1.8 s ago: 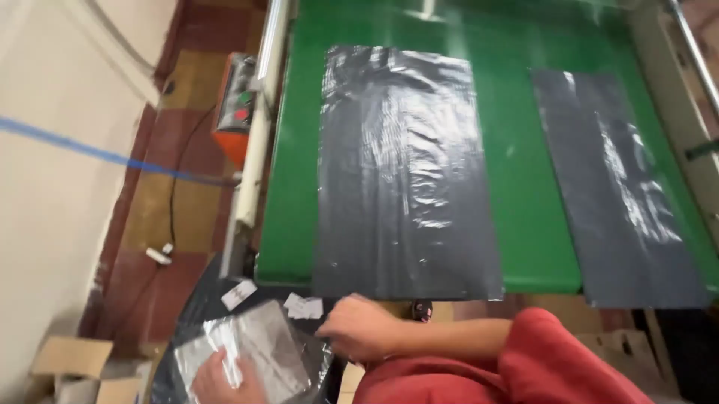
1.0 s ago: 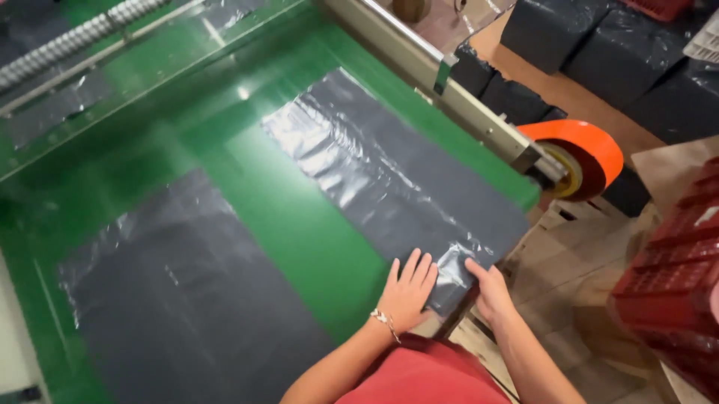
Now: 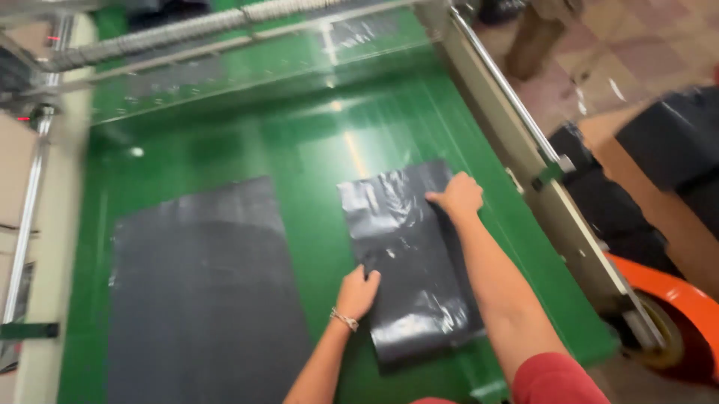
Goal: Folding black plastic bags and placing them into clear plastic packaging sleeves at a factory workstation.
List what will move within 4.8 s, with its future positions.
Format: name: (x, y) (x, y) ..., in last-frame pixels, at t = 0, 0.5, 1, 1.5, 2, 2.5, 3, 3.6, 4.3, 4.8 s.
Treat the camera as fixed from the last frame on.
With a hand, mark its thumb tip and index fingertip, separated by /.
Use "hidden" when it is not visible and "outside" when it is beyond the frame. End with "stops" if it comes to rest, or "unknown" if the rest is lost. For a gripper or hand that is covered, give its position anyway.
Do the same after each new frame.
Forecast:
narrow stack of black plastic bags: (411, 260) (413, 259) (432, 296) (448, 309) (430, 322) (437, 338) (463, 322) (442, 345) stops
wide stack of black plastic bags: (204, 303) (204, 303) (204, 303) (204, 303) (204, 303) (204, 303) (204, 303) (204, 303) (203, 345) (210, 348)
left hand: (375, 271)/(372, 276) (377, 265)/(369, 263) (349, 278)/(354, 284) (385, 278)/(380, 267) (431, 325)/(404, 281) outside (418, 302)/(406, 302) outside outside outside
right hand: (426, 197)/(459, 184) (431, 182)/(444, 177) (484, 275)/(484, 269) (509, 285)/(477, 274) (432, 279)/(430, 250) (432, 395)/(417, 371) (495, 330)/(492, 333) (348, 395)/(352, 369) (246, 360)/(272, 346) (266, 356)/(277, 355)

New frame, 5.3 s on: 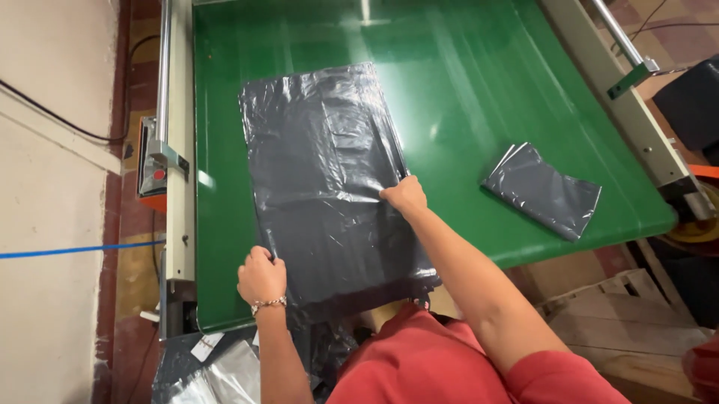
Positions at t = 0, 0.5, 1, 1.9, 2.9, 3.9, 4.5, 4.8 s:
left hand: (275, 260)/(269, 260) (267, 200)/(262, 199) (268, 192)/(265, 193) (275, 187)/(266, 188) (274, 281)/(259, 280) (277, 240)/(274, 246) (264, 246)/(264, 253) (267, 253)/(257, 250)
right hand: (379, 196)/(403, 189) (386, 183)/(402, 182) (380, 167)/(399, 166) (383, 146)/(389, 148) (437, 275)/(440, 271) (296, 229)/(289, 217) (437, 275)/(438, 271) (426, 276)/(415, 278)

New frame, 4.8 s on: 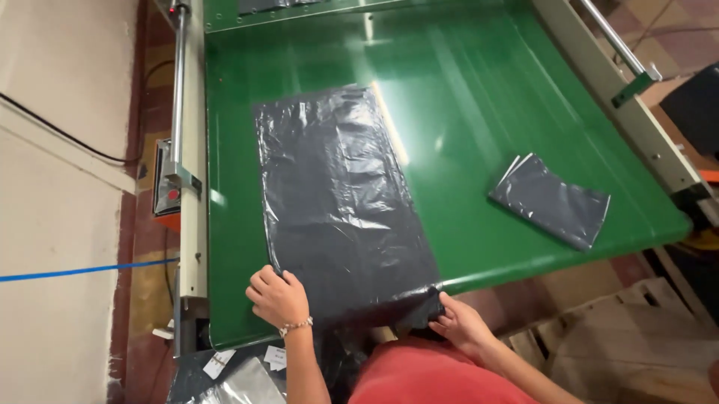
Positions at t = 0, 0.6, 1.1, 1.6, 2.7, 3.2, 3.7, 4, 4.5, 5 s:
wide stack of black plastic bags: (339, 208) (337, 211) (337, 215) (338, 210) (335, 211) (355, 241) (344, 182) (336, 173) (328, 165) (330, 168)
left hand: (282, 275)/(271, 272) (390, 288)/(379, 258) (350, 336)/(345, 300) (270, 316)/(285, 307) (283, 330)/(276, 338) (294, 337)/(308, 326) (274, 176)/(264, 171) (271, 167)/(262, 150) (270, 233)/(275, 221) (283, 230)/(284, 226)
right hand: (441, 295)/(430, 297) (426, 300)/(450, 292) (416, 284)/(411, 260) (420, 302)/(415, 294) (399, 282)/(396, 281) (458, 274)/(450, 271) (391, 129)/(385, 132) (404, 167)/(420, 162) (404, 200)/(413, 195) (401, 198)/(408, 200)

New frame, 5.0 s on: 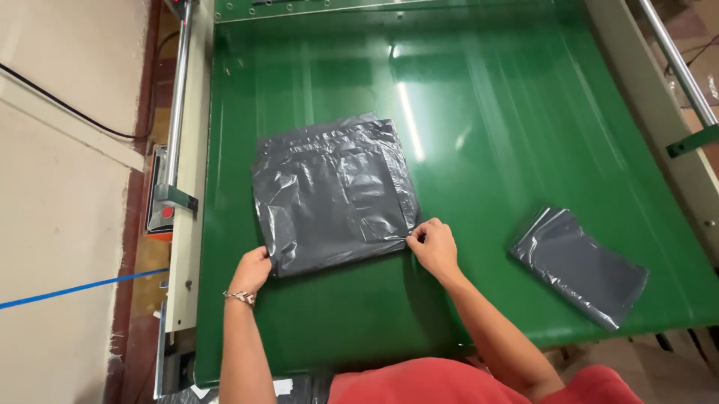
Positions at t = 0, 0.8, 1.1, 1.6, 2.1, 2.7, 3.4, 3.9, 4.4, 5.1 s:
wide stack of black plastic bags: (335, 196) (329, 200) (326, 198) (328, 214) (335, 219) (333, 219) (339, 249) (342, 253) (340, 247) (375, 257)
left hand: (279, 257)/(281, 252) (274, 251)/(271, 258) (277, 260)/(269, 260) (336, 261)/(323, 232) (358, 237)/(339, 208) (302, 200)/(311, 196) (270, 249)/(252, 238) (348, 256)/(323, 227) (292, 301)/(292, 309) (340, 261)/(331, 269)
right hand: (408, 240)/(415, 243) (409, 231)/(422, 229) (408, 230)/(419, 222) (354, 275)/(340, 253) (355, 159)/(354, 118) (352, 154)/(346, 141) (399, 265)/(390, 255) (330, 255)/(338, 214) (343, 309)/(319, 271) (395, 265)/(391, 267)

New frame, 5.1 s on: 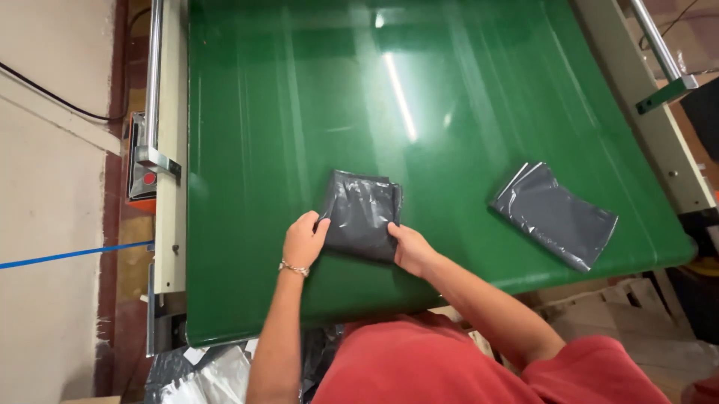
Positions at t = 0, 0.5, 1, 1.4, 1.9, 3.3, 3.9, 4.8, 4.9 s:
narrow stack of black plastic bags: (554, 215) (554, 215) (551, 216) (548, 219) (533, 231) (497, 237) (481, 222) (499, 227) (503, 218)
left hand: (328, 220)/(319, 229) (322, 224)/(316, 222) (480, 220)/(473, 206) (506, 206)/(506, 198) (479, 244)/(501, 234) (437, 210)/(445, 209) (470, 281)/(491, 263) (463, 228)/(456, 220) (458, 201)/(439, 189)
right hand: (382, 220)/(378, 224) (449, 260)/(445, 251) (518, 244)/(542, 220) (524, 254)/(546, 225) (551, 283)/(568, 275) (503, 297)/(503, 268) (532, 255)/(534, 210) (562, 187)/(558, 185) (579, 161)/(571, 159)

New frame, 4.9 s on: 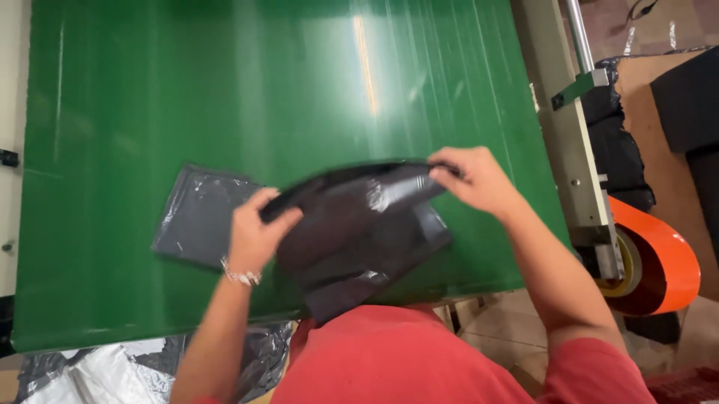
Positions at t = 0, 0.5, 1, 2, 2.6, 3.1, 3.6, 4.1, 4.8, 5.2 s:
narrow stack of black plastic bags: (359, 230) (352, 164) (350, 166) (349, 149) (348, 171) (349, 170) (399, 197) (412, 193) (208, 218) (214, 216)
left hand: (298, 212)/(280, 198) (273, 98)/(246, 76) (314, 198)/(305, 183) (317, 111)/(300, 107) (250, 135)/(293, 146) (318, 215)/(312, 214) (358, 155)/(362, 194) (387, 176)/(369, 167) (177, 196)/(154, 195) (199, 192)/(175, 189)
right hand: (435, 174)/(426, 171) (388, 66)/(391, 57) (396, 176)/(395, 145) (366, 91)/(370, 70) (401, 175)/(389, 165) (377, 212)/(357, 184) (423, 230)/(419, 237) (437, 207)/(451, 190) (217, 208)/(215, 182) (220, 209)/(216, 183)

